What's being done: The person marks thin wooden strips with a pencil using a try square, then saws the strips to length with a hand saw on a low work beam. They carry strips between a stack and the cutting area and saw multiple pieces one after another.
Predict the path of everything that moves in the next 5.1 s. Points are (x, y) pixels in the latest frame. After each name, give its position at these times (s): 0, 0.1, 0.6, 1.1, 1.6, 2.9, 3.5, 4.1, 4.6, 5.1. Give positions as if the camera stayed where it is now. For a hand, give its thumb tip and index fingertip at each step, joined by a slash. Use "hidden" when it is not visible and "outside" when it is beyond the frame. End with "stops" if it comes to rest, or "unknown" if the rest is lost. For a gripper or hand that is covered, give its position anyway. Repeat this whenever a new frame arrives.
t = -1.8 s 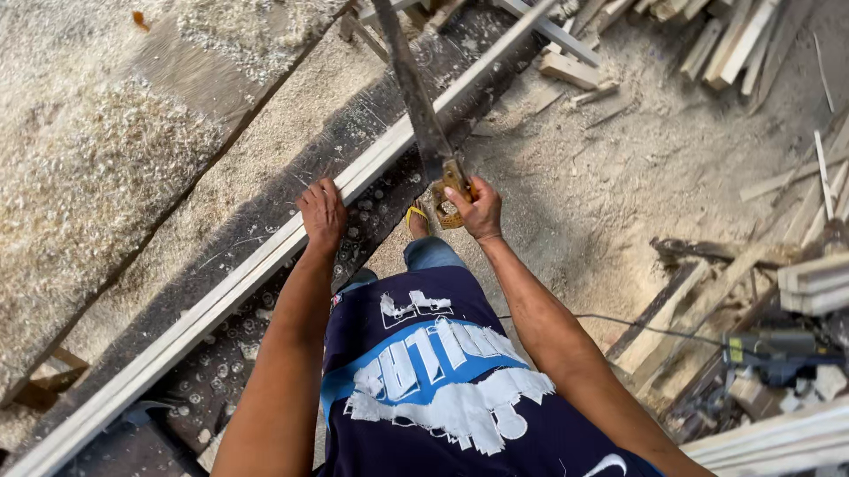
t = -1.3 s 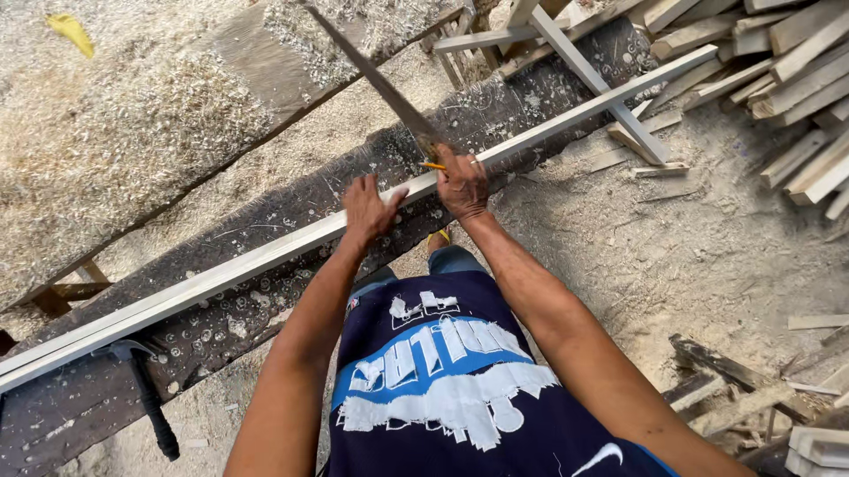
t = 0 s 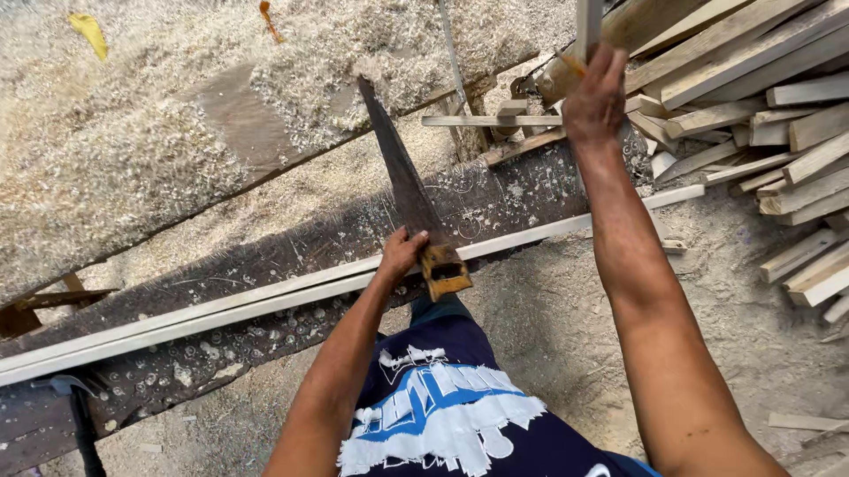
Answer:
hand saw with wooden handle: (411, 199) (404, 194) (361, 161) (238, 143) (250, 152) stops
longest pale wooden strip: (338, 288) (338, 288) (338, 288) (338, 288) (249, 308) (181, 314) (181, 323) (145, 341) (170, 332) (189, 326)
long pale wooden strip: (199, 313) (199, 313) (199, 313) (199, 313) (157, 315) (165, 291) (162, 307) (162, 311) (181, 310) (190, 309)
short pale wooden batten: (588, 29) (565, 22) (503, 48) (503, 99) stops
yellow-orange pencil: (574, 64) (552, 39) (541, 40) (360, 141) (282, 282) (67, 358) (46, 360) (40, 370) (42, 366) (36, 370)
black claw hammer: (81, 421) (81, 421) (81, 421) (81, 421) (81, 421) (84, 438) (95, 432) stops
metal try square: hidden hidden hidden hidden hidden outside (14, 425) (27, 423) (36, 421) (36, 421)
left hand: (435, 222)/(435, 223) (428, 220)/(428, 221) (388, 182)/(391, 188) (273, 128)/(284, 130) (270, 259)/(258, 240) (21, 397)/(1, 407) (26, 398)/outside outside outside outside
right hand: (591, 65)/(594, 49) (575, 38)/(574, 23) (532, 47)/(545, 31) (386, 144)/(380, 139) (322, 299)/(305, 265) (149, 344)/(122, 313) (132, 343)/(105, 318) (123, 351)/(101, 330) (126, 353)/(101, 332) (122, 356)/(93, 333)

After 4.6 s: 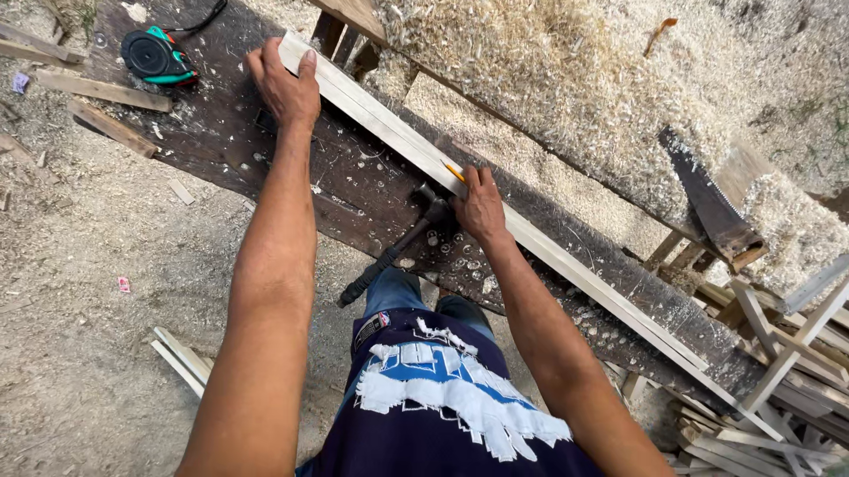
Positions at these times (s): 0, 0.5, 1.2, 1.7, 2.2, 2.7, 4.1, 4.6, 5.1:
hand saw with wooden handle: (712, 205) (712, 205) (712, 205) (712, 205) (712, 205) (712, 205) (747, 381) (690, 407) (685, 408)
longest pale wooden strip: (531, 241) (535, 247) (547, 265) (610, 317) (623, 337) (623, 337) (622, 326) (619, 315) (621, 307)
long pale wooden strip: (501, 205) (503, 209) (516, 225) (583, 282) (581, 287) (581, 287) (582, 282) (582, 274) (586, 268)
yellow-orange pencil: (455, 172) (455, 174) (604, 299) (708, 415) (736, 398) (744, 385) (764, 405) hidden hidden
left hand: (315, 43)/(280, 24) (312, 42)/(282, 27) (539, 213)/(529, 172) (651, 379)/(670, 359) (682, 393)/(705, 370) (674, 392)/(700, 368) (659, 360)/(681, 348) (649, 340)/(677, 340) (648, 339)/(676, 335)
right hand: (453, 199)/(465, 168) (452, 201)/(464, 165) (578, 286)/(589, 275) (677, 390)/(691, 391) (713, 396)/(719, 387) (712, 376)/(729, 370) (705, 397)/(711, 395) (652, 435)/(658, 426) (651, 435)/(658, 422)

